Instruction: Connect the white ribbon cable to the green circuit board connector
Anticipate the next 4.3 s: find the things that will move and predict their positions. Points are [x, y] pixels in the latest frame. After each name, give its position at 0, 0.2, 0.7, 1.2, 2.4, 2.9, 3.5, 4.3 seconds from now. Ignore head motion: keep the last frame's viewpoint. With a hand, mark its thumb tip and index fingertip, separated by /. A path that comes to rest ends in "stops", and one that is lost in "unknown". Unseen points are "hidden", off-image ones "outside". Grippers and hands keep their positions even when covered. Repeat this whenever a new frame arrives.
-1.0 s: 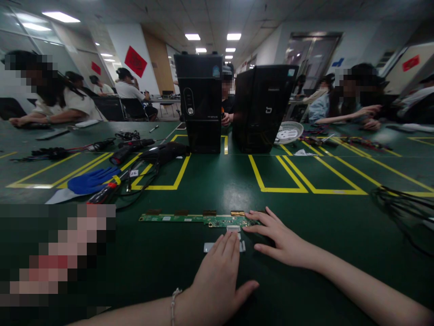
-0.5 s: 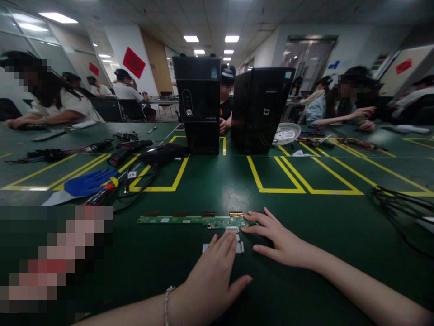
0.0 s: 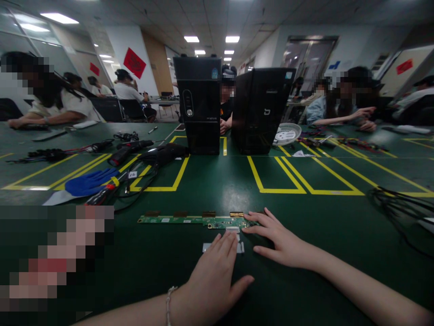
white ribbon cable: [208, 248] [209, 248] [207, 248] [208, 248] [215, 266] stops
left hand: [253, 282]/[241, 239] [253, 280]/[241, 239] [256, 278]/[241, 239] [256, 276]/[240, 238] [177, 208]/[178, 200] [149, 203]/[151, 201] [148, 203]/[151, 202] [143, 200]/[148, 201]
right hand: [255, 250]/[244, 232] [255, 250]/[244, 231] [255, 248]/[244, 231] [256, 248]/[244, 231] [258, 245]/[244, 231] [269, 241]/[257, 238] [287, 209]/[279, 209] [280, 218]/[271, 216]

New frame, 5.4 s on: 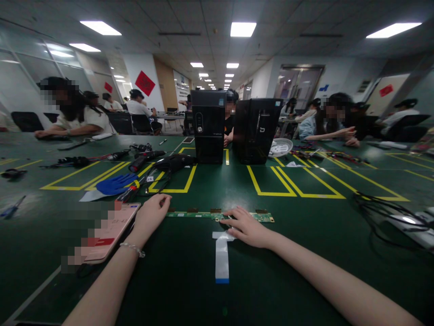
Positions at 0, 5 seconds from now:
white ribbon cable: [222, 251] [392, 283]
left hand: [169, 198]/[170, 200] [176, 205]/[176, 206]
right hand: [228, 231]/[220, 222] [338, 277]/[328, 258]

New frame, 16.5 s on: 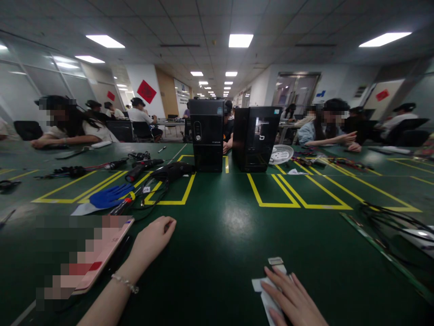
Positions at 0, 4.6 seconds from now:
long green circuit board: [387, 254] [306, 247]
white ribbon cable: [268, 294] [220, 292]
right hand: [272, 311]/[259, 284] [367, 318]/[357, 283]

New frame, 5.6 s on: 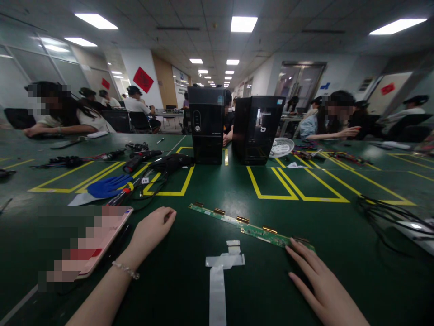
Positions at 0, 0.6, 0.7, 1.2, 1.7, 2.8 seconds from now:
long green circuit board: [245, 226] [239, 226] [234, 224] [225, 223] [219, 222] [212, 223]
white ribbon cable: [218, 277] [218, 277] [218, 277] [218, 277] [218, 277] [211, 262]
left hand: [174, 213]/[174, 216] [175, 213]/[174, 217] [175, 214]/[174, 216] [175, 214]/[174, 216] [177, 215]/[177, 217] [254, 284]/[246, 251]
right hand: [293, 274]/[287, 248] [302, 278]/[299, 247] [296, 273]/[295, 243] [278, 259]/[277, 232] [275, 259]/[267, 233] [253, 240]/[243, 229]

